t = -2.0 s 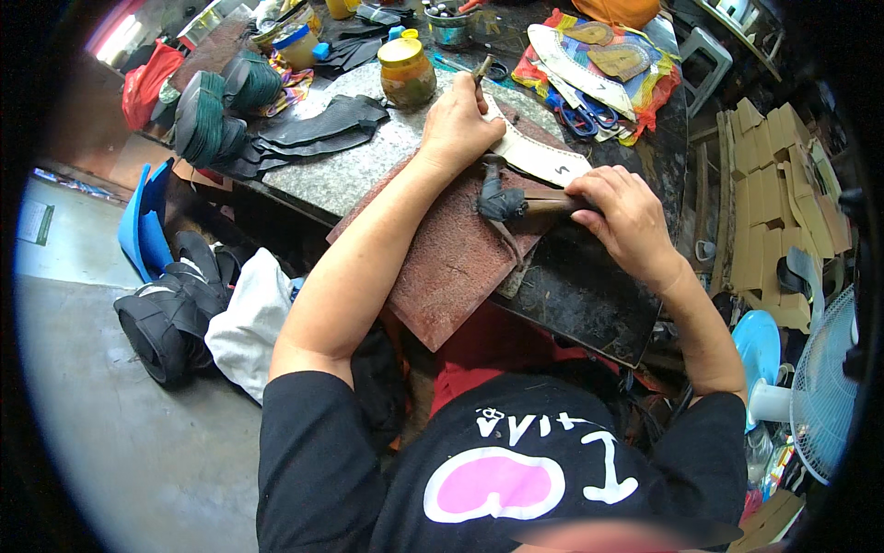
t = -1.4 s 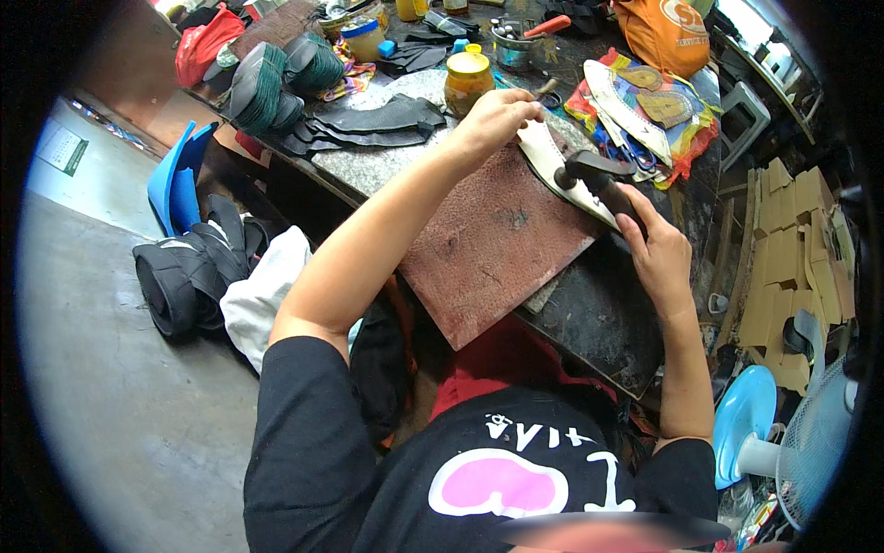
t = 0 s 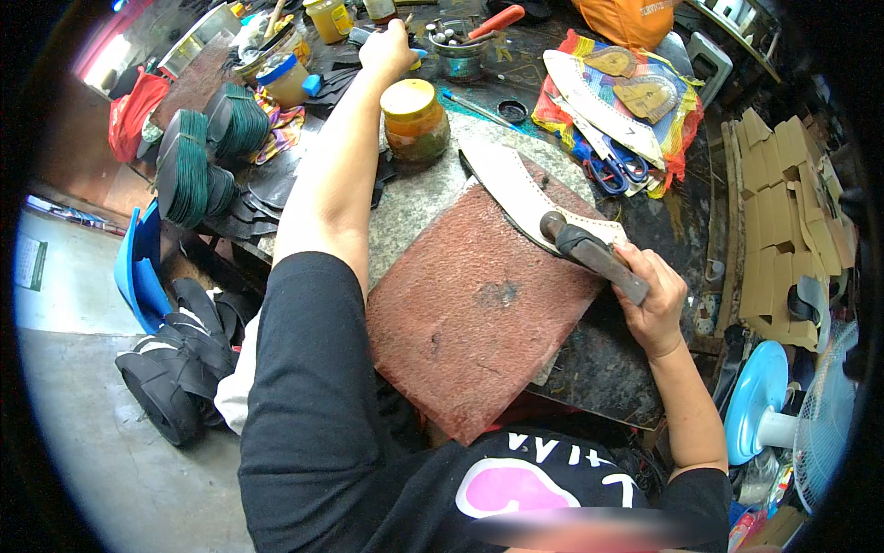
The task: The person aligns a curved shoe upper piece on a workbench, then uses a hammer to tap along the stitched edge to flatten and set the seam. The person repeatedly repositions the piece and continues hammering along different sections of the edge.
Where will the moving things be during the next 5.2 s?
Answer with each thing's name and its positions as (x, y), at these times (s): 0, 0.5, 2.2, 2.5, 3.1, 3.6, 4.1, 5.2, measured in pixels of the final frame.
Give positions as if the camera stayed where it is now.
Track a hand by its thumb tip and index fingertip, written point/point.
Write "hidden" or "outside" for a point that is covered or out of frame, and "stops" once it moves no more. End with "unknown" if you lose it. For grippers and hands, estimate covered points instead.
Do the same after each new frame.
dark claw hammer with wooden handle: (588, 252) (584, 246) (583, 229) (583, 224) (582, 225) (593, 216) (602, 131) (587, 192)
curved white shoe upper piece: (522, 200) (522, 200) (522, 200) (522, 200) (526, 200) (533, 207) (549, 213) (537, 205)
slim metal hole punch: (406, 24) (408, 46) (365, 52) (470, 97) (478, 115) (505, 117) (505, 113) (483, 107)
left hand: (417, 52)/(396, 31) (423, 67)/(403, 61) (354, 31)/(360, 41) (455, 73)/(462, 84) (490, 120)/(487, 114) (515, 127)/(506, 115) (515, 127)/(504, 116) (499, 120)/(496, 115)
right hand: (615, 277)/(618, 238) (612, 278)/(618, 236) (607, 266)/(617, 229) (608, 263)/(616, 229) (607, 263)/(614, 228) (614, 252)/(618, 214) (617, 169)/(619, 126) (611, 230)/(610, 187)

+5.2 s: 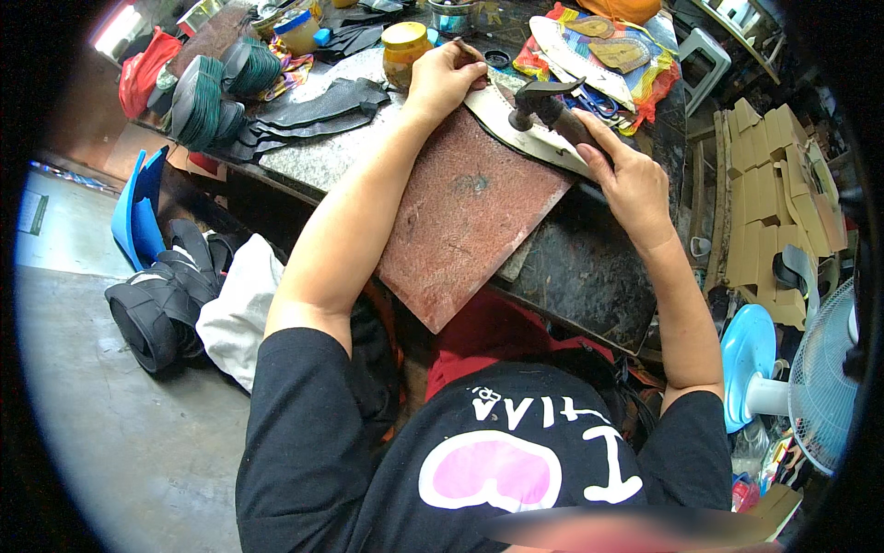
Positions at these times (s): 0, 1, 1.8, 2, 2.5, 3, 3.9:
dark claw hammer with wooden handle: (557, 115) (587, 33) (554, 114) (561, 95) (561, 92) (552, 110) (561, 117)
slim metal hole punch: (470, 53) (498, 62) (471, 54) (487, 57) (487, 57) (471, 55) (473, 55)
left hand: (483, 64)/(481, 61) (502, 72)/(494, 62) (486, 68)/(480, 62) (494, 72)/(486, 59) (495, 73)/(487, 64) (487, 68)/(483, 63) (485, 64)/(482, 61)
right hand: (579, 147)/(578, 113) (590, 58)/(595, 22) (574, 147)/(575, 113) (588, 115)/(588, 83) (583, 121)/(585, 90) (573, 142)/(573, 106) (579, 151)/(581, 116)

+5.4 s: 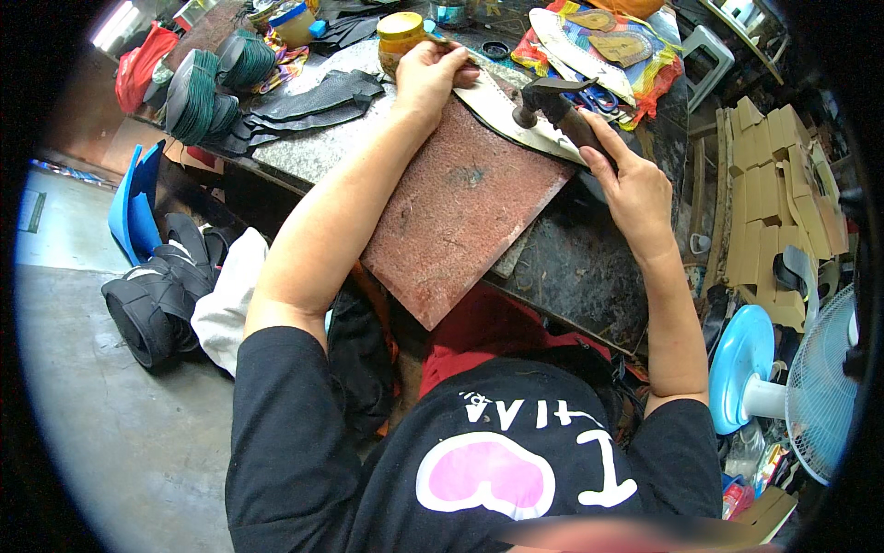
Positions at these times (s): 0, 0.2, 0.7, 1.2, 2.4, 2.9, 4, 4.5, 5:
dark claw hammer with wooden handle: (564, 115) (562, 113) (575, 79) (567, 96) (564, 45) (568, 116) (572, 121) (572, 119) (694, 45)
slim metal hole punch: (463, 54) (470, 52) (492, 56) (492, 56) (507, 62) (472, 55) (498, 59) (478, 56) (509, 63)
left hand: (466, 51)/(469, 50) (481, 63)/(480, 59) (497, 73)/(493, 62) (495, 71)/(489, 63) (508, 80)/(502, 67) (482, 60)/(483, 59) (499, 76)/(492, 65) (494, 71)/(492, 70) (513, 84)/(504, 70)
right hand: (583, 149)/(587, 112) (582, 149)/(586, 112) (608, 112)/(607, 79) (587, 131)/(590, 94) (613, 82)/(615, 51) (586, 151)/(592, 113) (593, 151)/(596, 112) (591, 156)/(594, 117) (684, 88)/(684, 45)

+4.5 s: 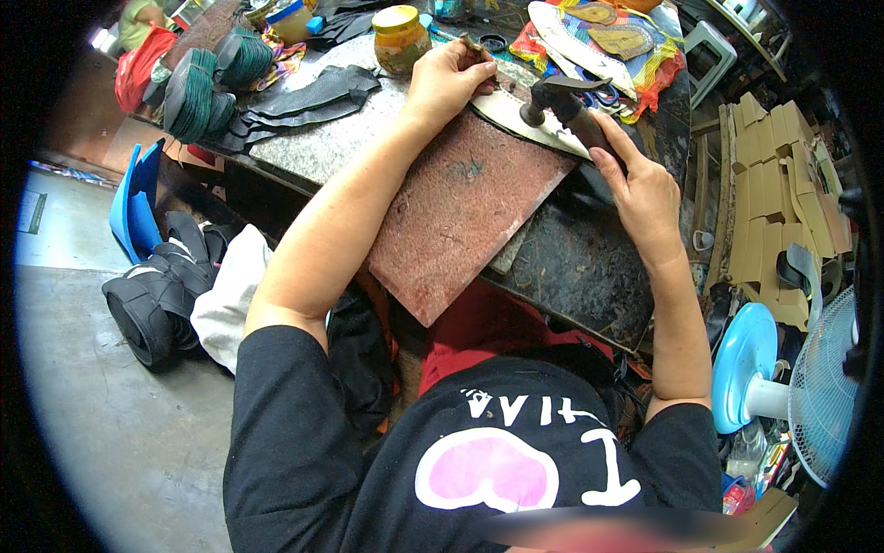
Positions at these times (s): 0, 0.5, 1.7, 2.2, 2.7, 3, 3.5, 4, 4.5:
dark claw hammer with wooden handle: (572, 112) (696, 34) (630, 37) (578, 116) (578, 115) (756, 63) (585, 120) (589, 113) (608, 88)
slim metal hole punch: (475, 50) (507, 56) (507, 57) (483, 52) (492, 57) (518, 61) (472, 52) (509, 63) (510, 60)
left hand: (492, 64)/(490, 63) (511, 77)/(502, 63) (511, 77)/(503, 65) (493, 62)/(494, 60) (505, 75)/(501, 68) (521, 83)/(512, 69) (493, 62)/(495, 61) (517, 82)/(508, 70) (518, 79)/(510, 66)
right hand: (591, 150)/(594, 110) (685, 79)/(685, 35) (659, 106)/(658, 63) (601, 149)/(604, 107) (601, 149)/(601, 111) (701, 72)/(699, 35) (602, 159)/(605, 115) (613, 143)/(614, 102) (621, 130)/(623, 94)

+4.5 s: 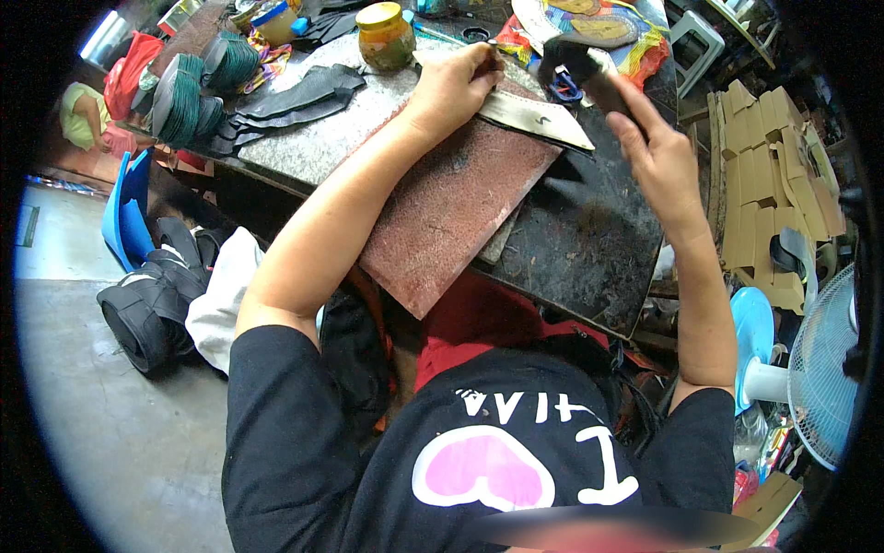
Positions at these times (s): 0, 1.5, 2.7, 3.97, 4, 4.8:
dark claw hammer with wooden handle: (591, 76) (574, 111) (573, 111) (575, 113) (575, 113) (609, 76)
slim metal hole punch: (493, 53) (469, 49) (478, 51) (477, 51) (480, 52) (522, 64)
left hand: (502, 71)/(494, 58) (484, 60)/(486, 59) (497, 67)/(495, 63) (497, 65)/(499, 65) (499, 67)/(501, 67) (519, 86)/(514, 68)
right hand: (606, 117)/(607, 81) (590, 149)/(592, 109) (590, 146)/(591, 101) (593, 150)/(595, 108) (593, 149)/(595, 107) (630, 111)/(627, 71)

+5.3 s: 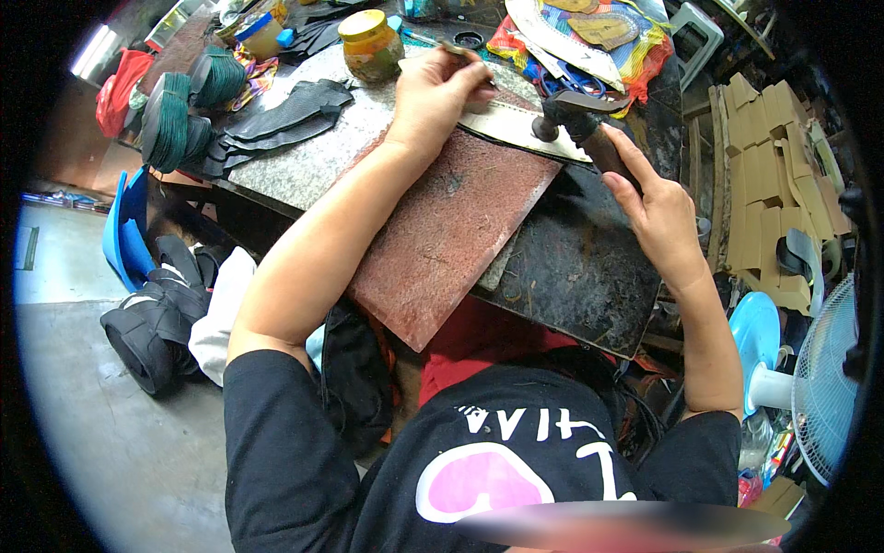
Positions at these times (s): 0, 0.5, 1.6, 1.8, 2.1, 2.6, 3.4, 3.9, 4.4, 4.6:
dark claw hammer with wooden handle: (587, 134) (587, 133) (591, 128) (591, 128) (751, 92) (588, 129) (767, 103) (594, 132) (595, 130) (729, 93)
slim metal hole punch: (463, 57) (486, 64) (483, 65) (492, 66) (523, 73) (493, 64) (526, 73) (473, 56) (505, 67) (527, 71)
left hand: (486, 69)/(488, 66) (504, 89)/(498, 80) (502, 85)/(500, 80) (508, 90)/(504, 80) (519, 98)/(518, 81) (504, 79)/(502, 74) (526, 98)/(520, 80) (502, 73)/(502, 69) (519, 92)/(514, 82) (529, 99)/(523, 85)
right hand: (608, 175)/(611, 127) (609, 176)/(612, 129) (611, 172)/(614, 125) (611, 170)/(614, 123) (725, 125)/(716, 58) (608, 167)/(611, 117) (712, 121)/(720, 52) (612, 172)/(613, 127) (618, 165)/(619, 116) (715, 129)/(705, 71)

